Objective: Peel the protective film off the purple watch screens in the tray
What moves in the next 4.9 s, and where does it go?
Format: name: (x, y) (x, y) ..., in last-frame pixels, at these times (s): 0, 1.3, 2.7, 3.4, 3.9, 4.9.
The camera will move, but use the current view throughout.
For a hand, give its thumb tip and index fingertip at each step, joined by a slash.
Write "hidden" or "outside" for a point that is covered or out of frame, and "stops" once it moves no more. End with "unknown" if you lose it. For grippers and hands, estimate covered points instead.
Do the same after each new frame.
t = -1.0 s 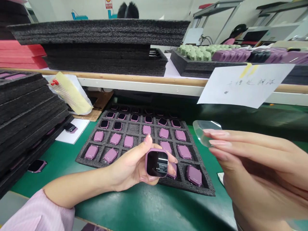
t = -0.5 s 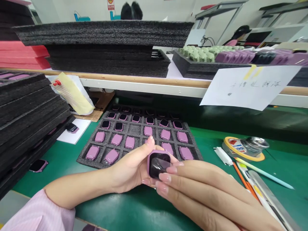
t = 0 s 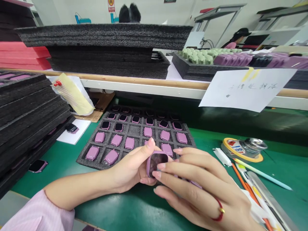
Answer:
purple smartwatch: (157, 166) hidden (134, 130) stops
purple smartwatch: hidden hidden hidden (125, 112) (177, 167) (174, 167)
purple smartwatch: hidden hidden hidden (122, 112) (167, 163) (166, 164)
purple smartwatch: hidden hidden hidden (119, 111) (158, 158) (157, 157)
purple smartwatch: hidden hidden hidden (116, 111) (149, 156) (148, 155)
left hand: (159, 137)/(162, 166) (150, 180)/(146, 182) (151, 184)/(144, 180) (146, 170)/(143, 170) (153, 136)/(167, 145) (171, 163)/(172, 155)

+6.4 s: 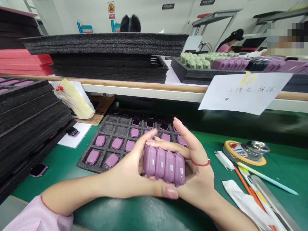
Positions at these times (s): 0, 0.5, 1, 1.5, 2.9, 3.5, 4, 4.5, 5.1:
purple smartwatch: (180, 169) (178, 168) (175, 168) (169, 170) (161, 166) (160, 164) (158, 167) (158, 167) (158, 159)
purple smartwatch: (170, 166) (170, 165) (166, 165) (160, 165) (153, 160) (149, 159) (146, 161) (149, 158) (145, 166)
purple smartwatch: (160, 163) (161, 162) (157, 160) (152, 163) (146, 156) (143, 157) (140, 158) (141, 156) (141, 161)
purple smartwatch: (150, 161) (150, 159) (148, 157) (143, 160) (141, 154) (137, 153) (134, 154) (135, 155) (136, 158)
clear protective film: hidden hidden hidden hidden hidden (187, 151) (166, 133) hidden hidden
left hand: (181, 202)/(166, 133) (173, 175)/(172, 151) (169, 167)/(166, 153) (175, 186)/(168, 154) (172, 177)/(167, 150) (149, 151)/(166, 153) (142, 150)/(167, 154) (145, 155)/(162, 155) (148, 145)/(167, 161)
right hand: (147, 175)/(176, 122) (150, 173)/(176, 124) (147, 166)/(170, 125) (145, 172)/(168, 133) (146, 164)/(157, 126) (183, 147)/(187, 153) (166, 174)/(173, 140) unknown

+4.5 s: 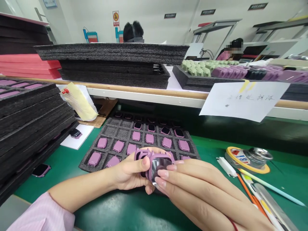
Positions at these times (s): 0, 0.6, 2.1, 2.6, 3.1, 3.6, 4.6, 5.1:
purple smartwatch: (161, 169) (160, 161) (121, 133) stops
purple smartwatch: (151, 161) (147, 168) (154, 160) (155, 162) (157, 160) (156, 159) (125, 124) (125, 124)
purple smartwatch: (143, 158) (144, 164) (140, 161) (141, 162) (141, 162) (140, 162) (153, 165) (149, 156)
purple smartwatch: (138, 157) (139, 160) (134, 162) (134, 163) (135, 164) (136, 165) (139, 168) (136, 161)
clear protective film: hidden hidden (153, 153) (168, 145) (153, 159) hidden hidden hidden
left hand: (148, 157)/(164, 158) (151, 148)/(169, 164) (149, 140)/(158, 156) (148, 140)/(164, 156) (149, 142)/(161, 160) (153, 142)/(156, 162) (151, 141)/(166, 163) (147, 136)/(153, 154)

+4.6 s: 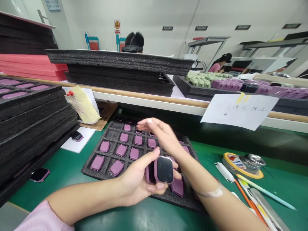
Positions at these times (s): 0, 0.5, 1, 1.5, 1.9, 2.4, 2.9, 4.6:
purple smartwatch: (164, 169) (160, 160) (163, 166) (163, 165) (165, 169) (165, 152) (112, 135) (112, 135)
purple smartwatch: (151, 172) (147, 166) (149, 168) (149, 168) (151, 167) (152, 169) (164, 194) (163, 165)
clear protective film: hidden hidden (194, 127) (166, 164) hidden hidden hidden hidden
left hand: (163, 146)/(176, 168) (159, 140)/(163, 158) (161, 140)/(178, 160) (163, 142)/(177, 165) (167, 146)/(167, 169) (169, 144)/(164, 163) (173, 164)/(176, 195) (166, 141)/(178, 161)
right hand: (144, 121)/(138, 124) (162, 162)/(165, 166) (209, 145)/(216, 140) (200, 188)/(172, 176) (158, 176)/(161, 150) (161, 155)/(163, 139) (108, 136)/(110, 132) unknown

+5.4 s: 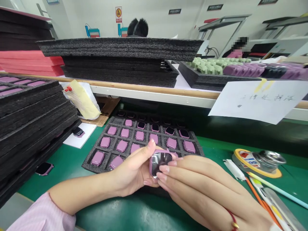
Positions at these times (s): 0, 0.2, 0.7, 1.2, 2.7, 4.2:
purple smartwatch: (161, 164) (162, 167) (157, 157) (117, 119) stops
stack of purple smartwatches: hidden hidden hidden hidden (154, 126) (171, 149)
left hand: (162, 139)/(173, 165) (163, 143)/(167, 166) (155, 134)/(163, 154) (167, 205)/(169, 201) (172, 204)/(170, 201) (153, 133)/(164, 140)
right hand: (179, 192)/(165, 178) (156, 177)/(158, 150) (159, 158)/(158, 140) (116, 122)/(119, 118) (151, 129)/(151, 125) (158, 152)/(161, 133)

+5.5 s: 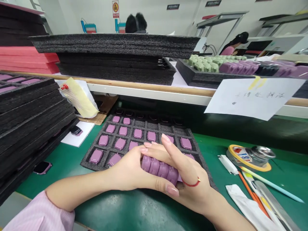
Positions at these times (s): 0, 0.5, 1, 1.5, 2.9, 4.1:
left hand: (187, 203)/(186, 170) (185, 199)/(191, 169) (182, 193)/(182, 165) (180, 192)/(181, 152) (176, 175)/(170, 149) (176, 187)/(175, 158)
right hand: (150, 175)/(166, 134) (156, 179)/(168, 139) (197, 146)/(171, 118) (144, 183)/(159, 123) (150, 171)/(175, 128) (191, 143)/(164, 122)

